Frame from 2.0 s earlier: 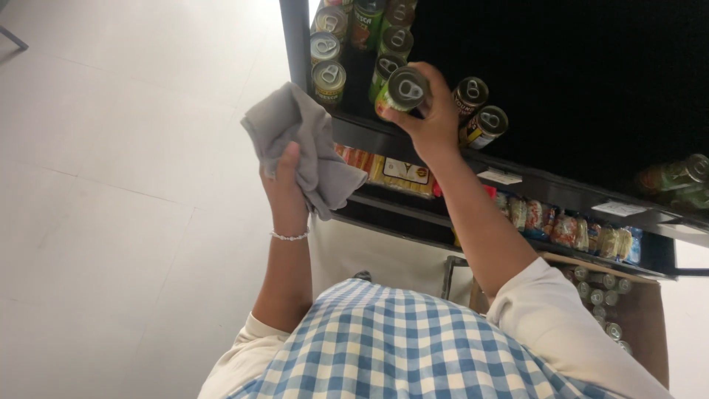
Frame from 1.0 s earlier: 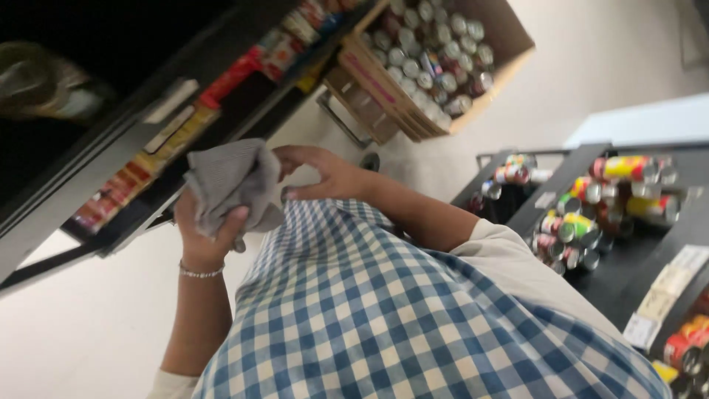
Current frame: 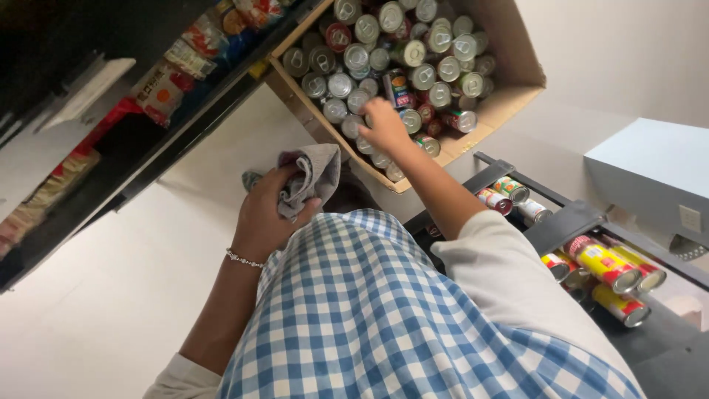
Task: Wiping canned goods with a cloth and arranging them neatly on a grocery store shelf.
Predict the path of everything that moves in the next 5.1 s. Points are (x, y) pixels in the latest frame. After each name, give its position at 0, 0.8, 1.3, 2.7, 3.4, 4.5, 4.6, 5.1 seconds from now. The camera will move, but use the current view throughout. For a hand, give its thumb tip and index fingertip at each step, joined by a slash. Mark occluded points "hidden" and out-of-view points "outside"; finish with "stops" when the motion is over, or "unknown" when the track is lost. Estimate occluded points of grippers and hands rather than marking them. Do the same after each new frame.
gray cloth: (309, 178) (306, 159) (305, 166) outside outside outside outside (245, 282)
red Fresca can: hidden (395, 118) (392, 114) hidden outside outside outside hidden
left hand: (319, 203)/(299, 170) (318, 182)/(293, 153) (316, 187)/(293, 161) outside outside outside outside (244, 308)/(231, 278)
right hand: (356, 132)/(358, 118) (395, 129)/(401, 110) (390, 125)/(388, 102) outside unknown

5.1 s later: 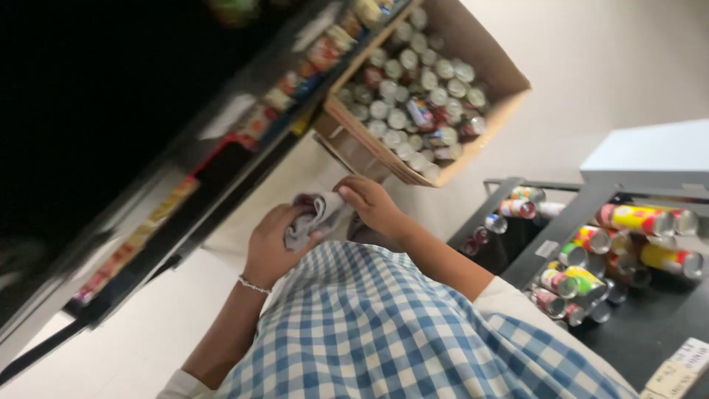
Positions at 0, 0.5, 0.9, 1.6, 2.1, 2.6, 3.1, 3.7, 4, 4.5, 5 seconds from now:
gray cloth: (316, 218) (359, 188) (344, 183) (343, 184) (344, 184) (344, 188) (332, 194) (318, 196) (320, 197) (319, 179) (207, 269)
blue and red label can: (420, 113) (420, 113) (386, 138) (363, 134) (403, 128) stops
dark can with yellow panel: hidden hidden hidden hidden hidden hidden hidden hidden hidden (349, 198) outside
left hand: (320, 234)/(306, 211) (363, 205)/(350, 182) (352, 197)/(332, 178) (350, 199)/(331, 181) (351, 200)/(331, 181) (350, 203)/(334, 186) (340, 207)/(319, 192) (327, 205)/(307, 196) (330, 208)/(308, 195) (306, 199)/(306, 180) (191, 258)/(184, 237)
right hand: (340, 191)/(336, 193) (384, 141)/(394, 145) (378, 141)/(388, 138) (371, 123)/(373, 131) (345, 134)/(342, 114) (364, 164)/(371, 137) (352, 127)/(343, 103) (345, 127)/(332, 103) (344, 128)/(334, 115) (355, 199)/(357, 157) (241, 297)/(220, 241)

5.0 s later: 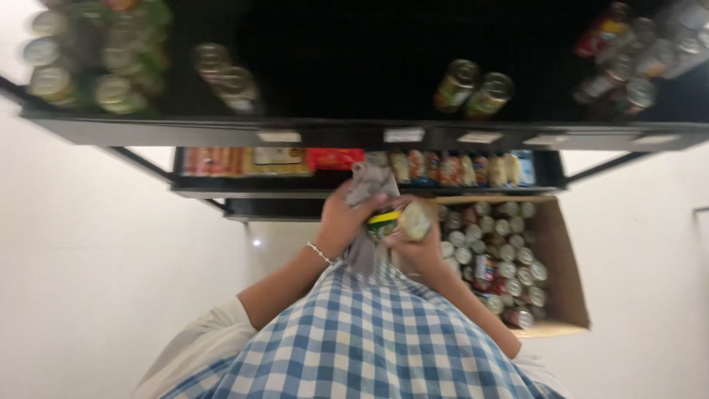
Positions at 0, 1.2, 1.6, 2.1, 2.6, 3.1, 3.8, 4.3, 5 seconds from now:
gray cloth: (370, 211) (195, 156) (192, 159) (194, 151) (202, 160) (200, 161) (199, 155) (211, 154) (216, 166)
dark can with yellow panel: (399, 222) (138, 45) (202, 41) outside stops
dark Young's Town can: (212, 63) (212, 63) (215, 49) (218, 34) (97, 8) outside stops
dark can with yellow panel: (237, 89) (237, 89) (237, 89) (237, 89) (237, 89) (253, 61) (239, 57) (230, 50) (233, 38)
left hand: (378, 196)/(370, 185) (179, 145)/(191, 135) (179, 152)/(189, 141) (183, 141)/(194, 135) (190, 151)/(199, 142) (187, 149)/(197, 140) (182, 144)/(197, 137) (197, 143)/(209, 137) (202, 157)/(211, 151)
right hand: (378, 241)/(394, 202) (234, 98)/(238, 51) (248, 71)/(243, 28) (283, 63)/(281, 25) (227, 65)/(232, 35) (291, 86)/(302, 58) (260, 91)/(273, 65) (245, 83)/(258, 69) (236, 70)/(243, 40)

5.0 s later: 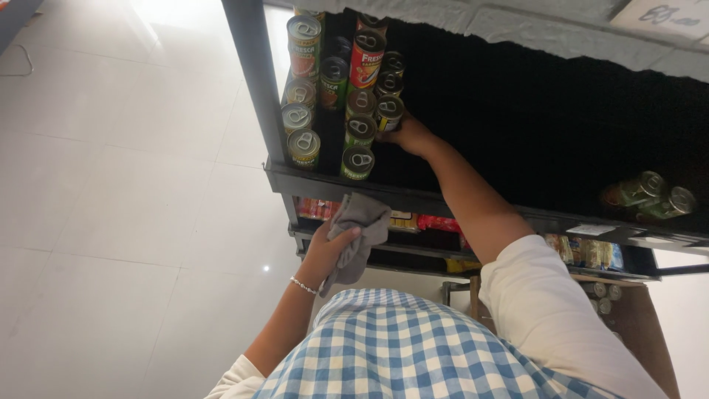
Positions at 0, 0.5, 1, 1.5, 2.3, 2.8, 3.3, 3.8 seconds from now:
gray cloth: (358, 235) (401, 257) (540, 378) outside outside outside outside outside
dark can with yellow panel: (388, 114) (405, 119) hidden hidden hidden hidden hidden hidden
left hand: (353, 228)/(350, 216) (402, 254)/(402, 240) (553, 362)/(558, 354) outside outside outside outside outside
right hand: (375, 138)/(383, 110) (440, 169)/(447, 143) outside/(580, 382) outside outside outside outside outside

